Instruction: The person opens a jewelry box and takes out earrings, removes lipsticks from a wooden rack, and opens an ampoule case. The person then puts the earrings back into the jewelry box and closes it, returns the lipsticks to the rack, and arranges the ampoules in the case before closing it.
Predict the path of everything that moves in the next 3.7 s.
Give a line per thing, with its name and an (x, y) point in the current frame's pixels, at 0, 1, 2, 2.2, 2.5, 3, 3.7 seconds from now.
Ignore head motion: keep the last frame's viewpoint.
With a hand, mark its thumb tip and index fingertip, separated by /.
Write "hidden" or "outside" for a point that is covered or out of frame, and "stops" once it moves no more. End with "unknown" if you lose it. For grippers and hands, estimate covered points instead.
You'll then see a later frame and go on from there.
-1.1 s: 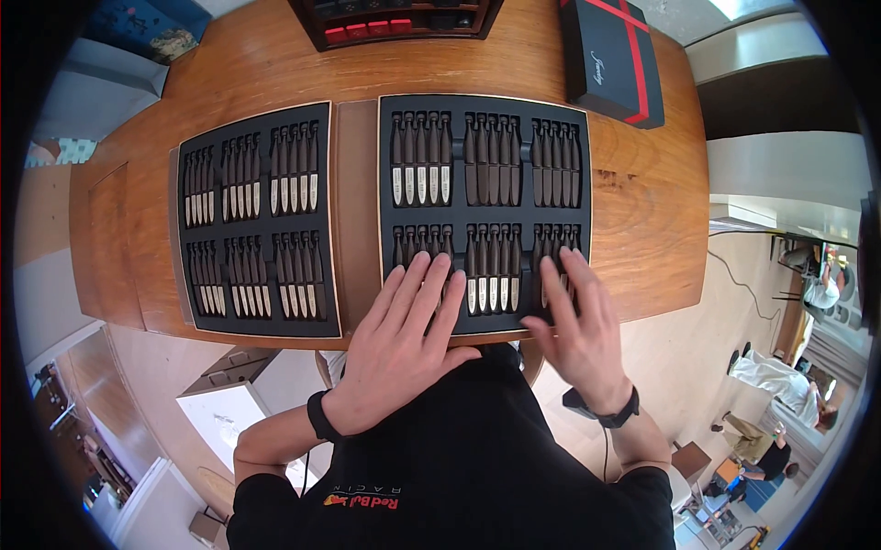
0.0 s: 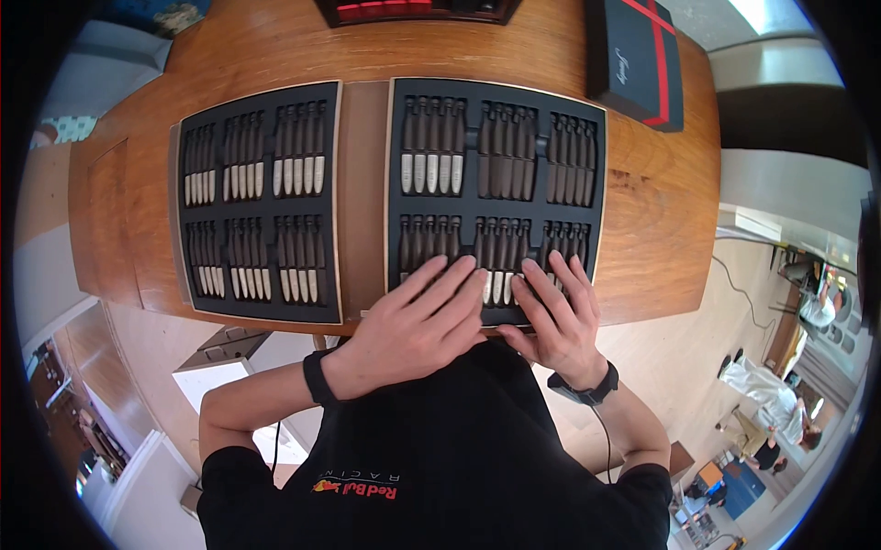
left hand: (474, 332)/(469, 299) (443, 338)/(424, 271) (268, 281)/(217, 243) (263, 282)/(212, 246) (260, 284)/(211, 249) (242, 291)/(204, 254) (193, 290)/(178, 272)
right hand: (498, 325)/(516, 280) (495, 321)/(522, 280) (283, 235)/(293, 163) (241, 235)/(243, 170) (239, 239)/(236, 190) (233, 240)/(231, 190) (205, 245)/(192, 179)

